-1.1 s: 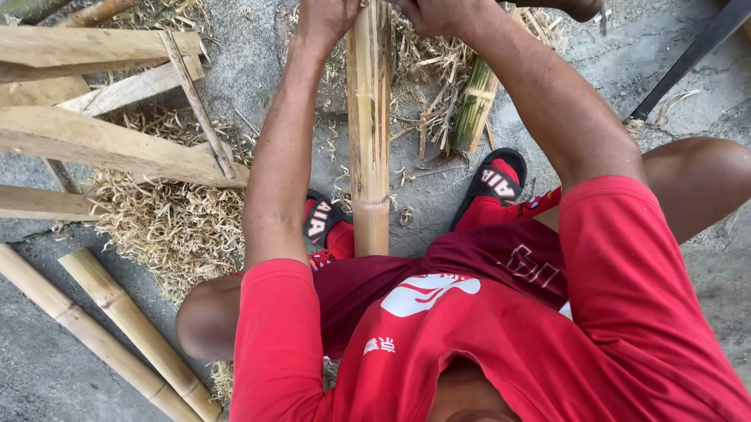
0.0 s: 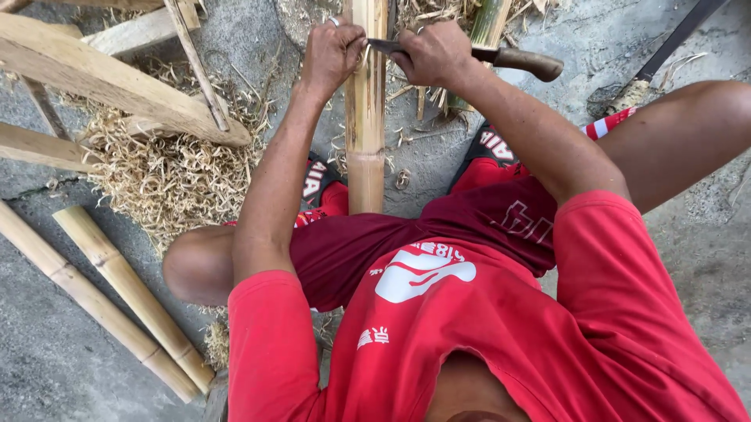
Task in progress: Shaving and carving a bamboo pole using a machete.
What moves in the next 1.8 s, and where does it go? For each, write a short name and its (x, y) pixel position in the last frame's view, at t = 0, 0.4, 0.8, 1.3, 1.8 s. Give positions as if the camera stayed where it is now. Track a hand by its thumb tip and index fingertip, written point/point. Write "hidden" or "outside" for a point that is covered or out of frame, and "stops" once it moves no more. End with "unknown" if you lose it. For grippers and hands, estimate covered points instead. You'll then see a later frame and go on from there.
short machete with wooden handle: (476, 54) (474, 74) (468, 106) (460, 147) (509, 30)
left hand: (365, 34)/(364, 39) (362, 57)/(362, 63) (363, 94)/(362, 95) (361, 154)/(359, 153) (339, 4)/(339, 2)
right hand: (396, 49)/(416, 43) (392, 74)/(412, 69) (391, 106)/(411, 101) (391, 162)/(406, 154) (424, 12)/(443, 16)

